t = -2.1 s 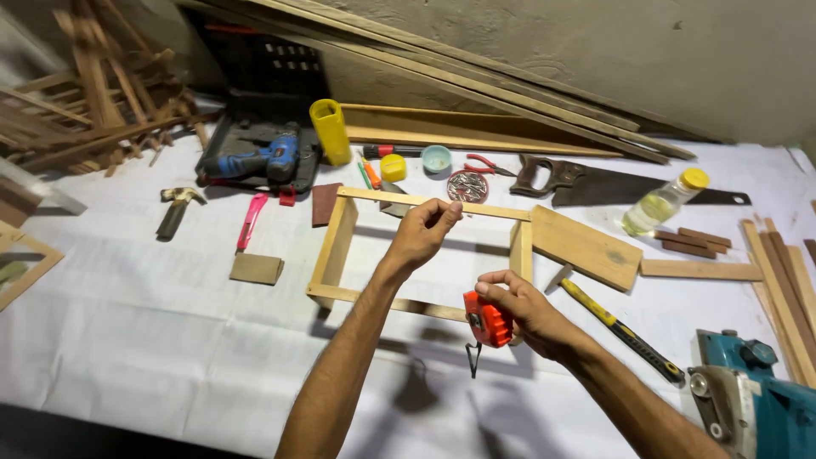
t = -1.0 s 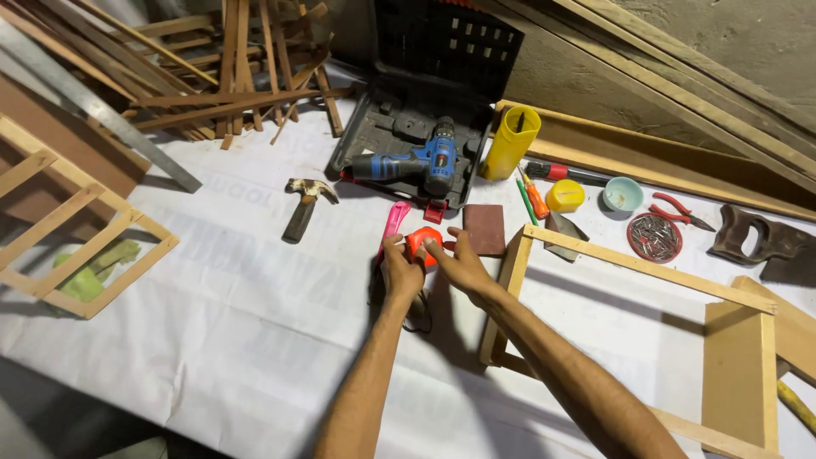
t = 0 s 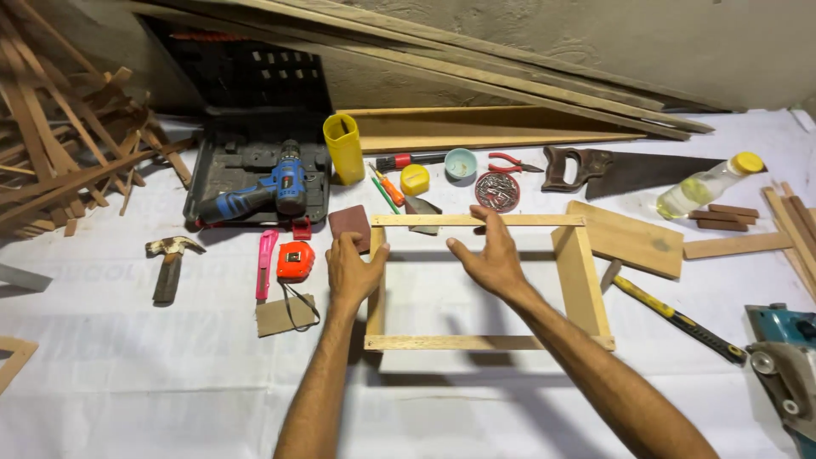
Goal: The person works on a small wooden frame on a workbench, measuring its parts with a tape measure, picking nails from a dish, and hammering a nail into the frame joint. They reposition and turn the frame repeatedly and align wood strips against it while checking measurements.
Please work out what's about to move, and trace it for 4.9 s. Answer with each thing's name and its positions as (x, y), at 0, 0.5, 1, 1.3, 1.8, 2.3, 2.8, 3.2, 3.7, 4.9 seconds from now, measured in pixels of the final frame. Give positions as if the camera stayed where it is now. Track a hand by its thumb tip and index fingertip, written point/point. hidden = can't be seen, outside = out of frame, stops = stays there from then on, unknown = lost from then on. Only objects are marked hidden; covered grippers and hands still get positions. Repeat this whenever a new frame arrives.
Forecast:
small wooden frame with solid ends: (482, 280) (480, 275) (482, 280) (486, 279) (507, 280) stops
light wood strip: hidden hidden hidden hidden outside outside outside outside outside (605, 250)
left hand: (385, 244)/(358, 234) (390, 268)/(378, 256) (392, 273)/(378, 252) (409, 261)/(369, 225) (607, 254)/(616, 215) outside outside outside outside (538, 228)/(527, 210)
right hand: (449, 243)/(474, 207) (571, 276)/(589, 240) (575, 280)/(583, 241) (590, 263)/(595, 250) (752, 282)/(751, 268) outside outside outside outside (786, 331)/(772, 308)

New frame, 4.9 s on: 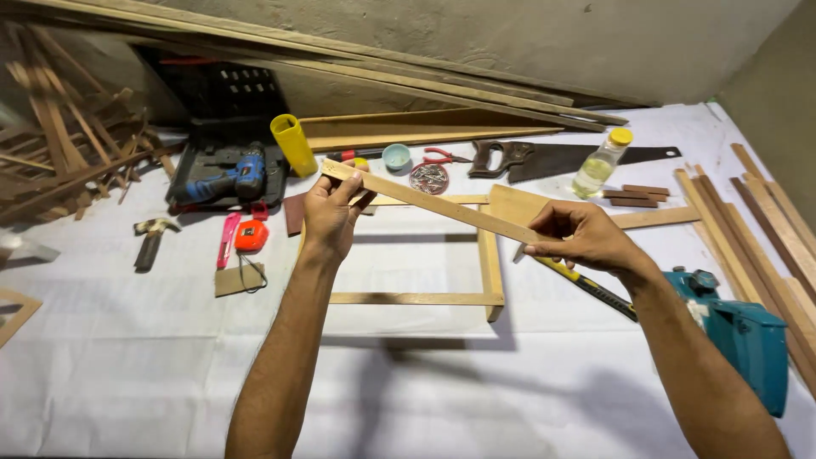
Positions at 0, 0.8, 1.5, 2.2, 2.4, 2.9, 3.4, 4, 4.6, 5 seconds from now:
light wood strip: (436, 205) (398, 233) (390, 231) stops
left hand: (351, 175)/(353, 165) (300, 232)/(292, 223) (302, 233)/(296, 222) (304, 233)/(298, 230) (303, 233)/(298, 230) (301, 237)/(302, 232) (300, 237)/(302, 232) (296, 227)/(292, 221) (421, 216)/(418, 210) (459, 229)/(455, 222)
right hand: (530, 251)/(529, 236) (415, 238)/(413, 216) (345, 233)/(341, 223) (346, 235)/(342, 225) (345, 234)/(341, 225) (344, 234)/(340, 224) (345, 236)/(341, 226) (350, 234)/(346, 215) (477, 221)/(480, 213) (489, 237)/(488, 224)

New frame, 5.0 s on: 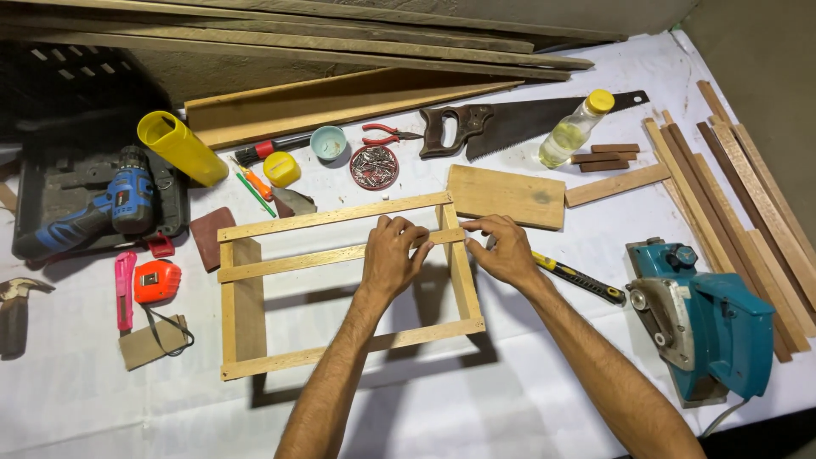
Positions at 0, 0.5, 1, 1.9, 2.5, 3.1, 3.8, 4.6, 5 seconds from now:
orange tape measure: (156, 282) (156, 282) (156, 282) (156, 282) (156, 282) (156, 282) (148, 275) (235, 271) (389, 260)
light wood strip: (342, 255) (341, 253) (340, 255) (339, 254) (342, 250) (313, 262) stops
hammer with yellow and black handle: (556, 268) (556, 268) (551, 264) (543, 250) (543, 262) (547, 272) stops
left hand: (431, 244)/(425, 235) (432, 245)/(426, 236) (427, 243)/(424, 239) (430, 246)/(424, 236) (426, 242)/(419, 235) (177, 283)/(111, 251) (163, 283)/(103, 268) (226, 320)/(164, 253) (360, 230)/(368, 232)
right hand: (468, 243)/(464, 226) (471, 245)/(463, 227) (529, 267)/(532, 249) (518, 254)/(498, 229) (535, 263)/(527, 239) (280, 293)/(276, 260) (157, 307)/(155, 285) (201, 327)/(203, 247) (375, 305)/(379, 251)

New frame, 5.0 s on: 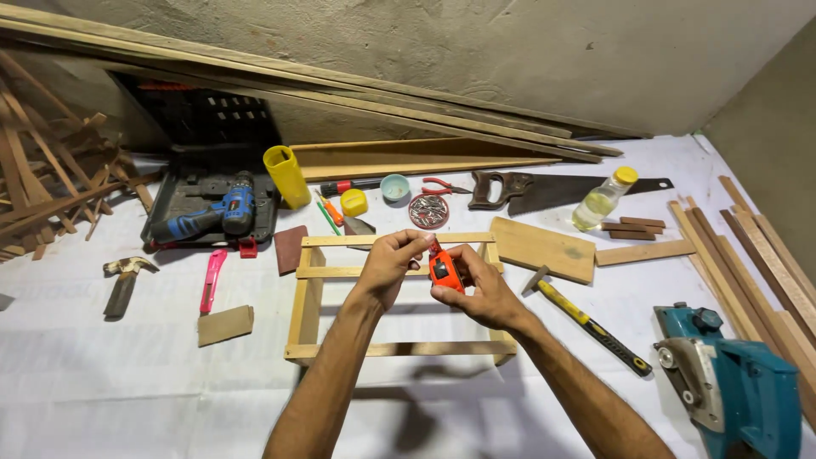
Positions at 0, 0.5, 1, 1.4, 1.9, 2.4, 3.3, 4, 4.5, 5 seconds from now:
orange tape measure: (444, 272) (483, 336) (502, 340) (502, 328) (505, 319) (523, 313) (545, 237) (503, 322) stops
light wood strip: (357, 272) (357, 272) (391, 277) stops
left hand: (428, 239)/(433, 243) (473, 230)/(475, 241) (476, 262)/(471, 258) (473, 272)/(469, 265) (482, 264)/(476, 263) (479, 239)/(483, 247) (461, 274)/(456, 277) (471, 244)/(465, 244) (468, 281)/(458, 271) (468, 279)/(458, 269)
right hand: (434, 294)/(440, 258) (501, 307)/(481, 312) (513, 294)/(492, 321) (512, 282)/(487, 314) (512, 279)/(490, 306) (528, 297)/(508, 294) (538, 248)/(528, 233) (506, 286)/(493, 302) (504, 280)/(486, 304) (504, 279)/(488, 301)

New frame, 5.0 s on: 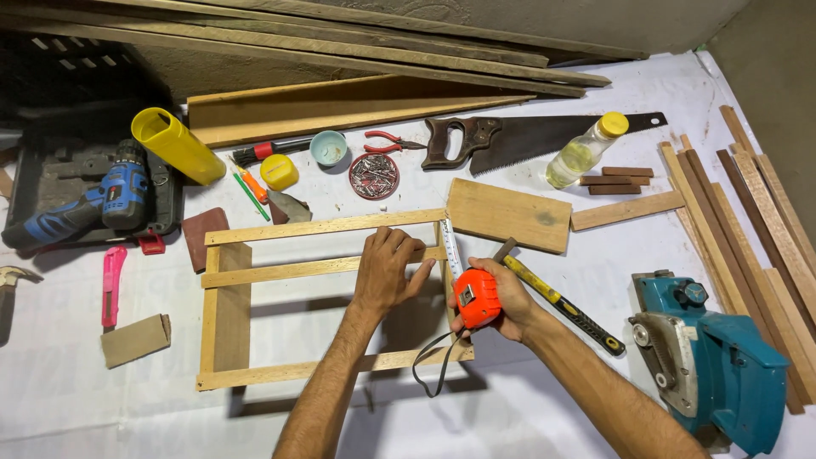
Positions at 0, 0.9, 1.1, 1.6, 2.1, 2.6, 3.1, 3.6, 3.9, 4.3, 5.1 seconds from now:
orange tape measure: (476, 298) (474, 297) (475, 297) (461, 293) (275, 326) (247, 325) (248, 324) (249, 323) (249, 323) (241, 342) (241, 389)
left hand: (432, 262)/(419, 249) (431, 262)/(419, 251) (431, 263)/(419, 253) (409, 264)/(396, 235) (170, 288)/(161, 266) (197, 292)/(190, 265) (201, 291)/(197, 268) (202, 290)/(201, 272) (197, 292)/(193, 266) (163, 276)/(169, 272) (183, 287)/(189, 289)
right hand: (476, 259)/(457, 286) (476, 257)/(456, 285) (476, 258)/(456, 285) (455, 260)/(433, 289) (255, 293)/(241, 319) (225, 289)/(202, 326) (226, 286)/(204, 316) (227, 285)/(204, 315) (227, 285)/(206, 314) (206, 307)/(207, 325) (220, 351)/(182, 376)

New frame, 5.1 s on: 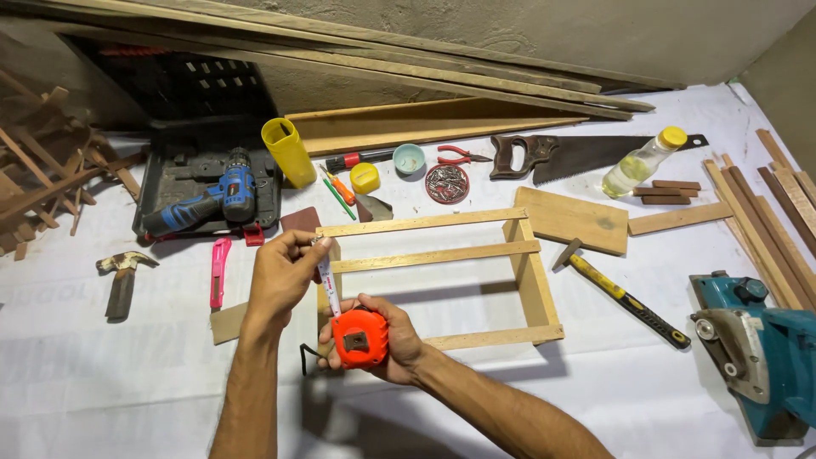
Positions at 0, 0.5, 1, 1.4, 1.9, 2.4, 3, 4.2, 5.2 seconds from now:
orange tape measure: (360, 338) (575, 283) (636, 265) (642, 260) (633, 270) stops
small wooden frame with solid ends: (436, 284) (436, 284) (436, 284) (436, 284) (436, 284) (416, 284) stops
light wood strip: (432, 256) (432, 256) (432, 256) (432, 256) (432, 256) (432, 256) (414, 257) stops
left hand: (329, 242)/(328, 246) (565, 250)/(557, 248) (638, 251)/(632, 245) (642, 243)/(637, 231) (453, 218)/(443, 205) (327, 276)/(291, 246) (330, 285)/(312, 242) (315, 291)/(298, 268) (335, 221)/(327, 201)
right hand: (362, 292)/(329, 312) (588, 255)/(568, 259) (647, 278)/(649, 246) (639, 264)/(652, 234) (533, 249)/(540, 221) (499, 281)/(526, 238) (501, 284)/(513, 239) (505, 268)/(520, 244) (528, 217)/(546, 188)

